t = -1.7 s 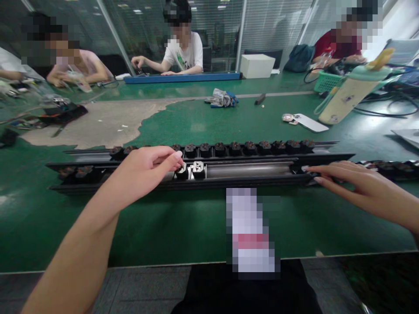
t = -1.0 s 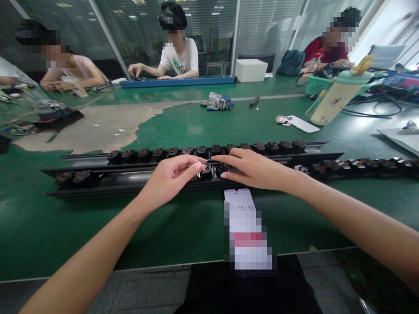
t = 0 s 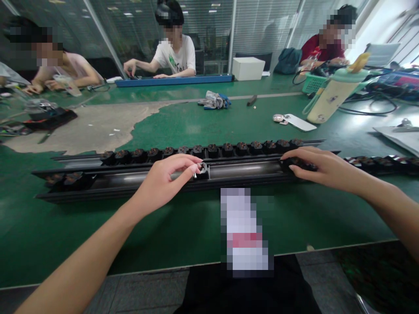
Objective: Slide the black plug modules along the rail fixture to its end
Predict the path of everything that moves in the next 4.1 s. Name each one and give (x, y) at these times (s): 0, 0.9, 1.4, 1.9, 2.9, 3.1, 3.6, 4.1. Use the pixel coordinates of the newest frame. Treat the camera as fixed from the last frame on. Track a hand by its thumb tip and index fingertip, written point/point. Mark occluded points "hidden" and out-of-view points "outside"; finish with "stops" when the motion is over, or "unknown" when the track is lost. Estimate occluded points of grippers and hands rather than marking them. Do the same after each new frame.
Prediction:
black plug module: (292, 164) (315, 163) stops
black plug module: (202, 171) (202, 172) (202, 171) (201, 172) (210, 171) (211, 171) (215, 170) (219, 168)
left hand: (200, 168)/(200, 175) (201, 171)/(200, 178) (200, 173)/(200, 180) (192, 163)/(191, 170) (200, 175)/(201, 177) (199, 175)/(199, 177) (195, 173)/(194, 176) (197, 174)/(194, 180)
right hand: (288, 170)/(279, 161) (312, 163)/(302, 155) (322, 160)/(310, 150) (315, 154)/(304, 148) (215, 174)/(203, 164) (214, 176)/(204, 165) (212, 174)/(207, 167) (212, 177)/(215, 168)

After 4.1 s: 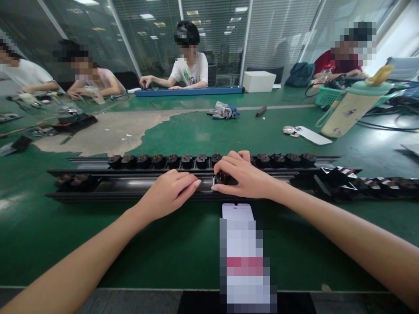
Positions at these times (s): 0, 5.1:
left hand: (199, 184)/(196, 189) (137, 168)/(119, 178)
right hand: (214, 188)/(219, 178) (318, 162)/(324, 166)

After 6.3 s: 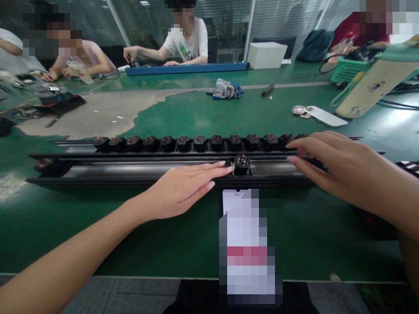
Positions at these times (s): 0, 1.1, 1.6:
black plug module: (242, 165) (267, 166) (284, 164)
left hand: (214, 185)/(231, 172) (177, 147)/(182, 150) (179, 149)/(182, 152)
right hand: (292, 163)/(286, 153) (270, 174)/(260, 161) (280, 169)/(273, 165)

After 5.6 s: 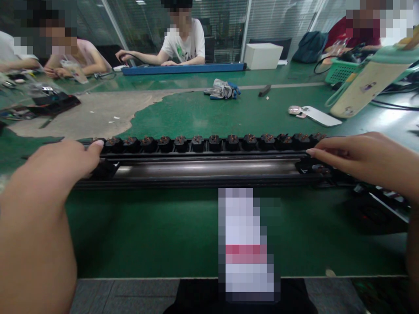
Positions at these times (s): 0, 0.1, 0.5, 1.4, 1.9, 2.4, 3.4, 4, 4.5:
black plug module: hidden (115, 168) (158, 165) (240, 163) (255, 164) (303, 159) hidden hidden hidden
right hand: (312, 155)/(319, 163) (312, 154)/(319, 164) (310, 154)/(320, 164) (274, 172)/(256, 147) (258, 174)/(242, 169) (289, 162)/(290, 154) unknown

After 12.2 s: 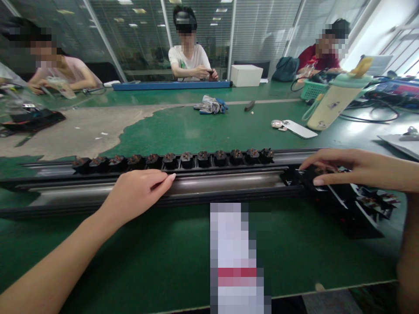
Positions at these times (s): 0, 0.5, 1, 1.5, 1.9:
black plug module: (266, 156) (266, 156) (268, 156) (289, 155) (321, 153)
right hand: (311, 178)/(305, 165) (276, 159)/(261, 147) (266, 160)/(259, 155) (281, 155)/(280, 149) (311, 153)/(315, 150)

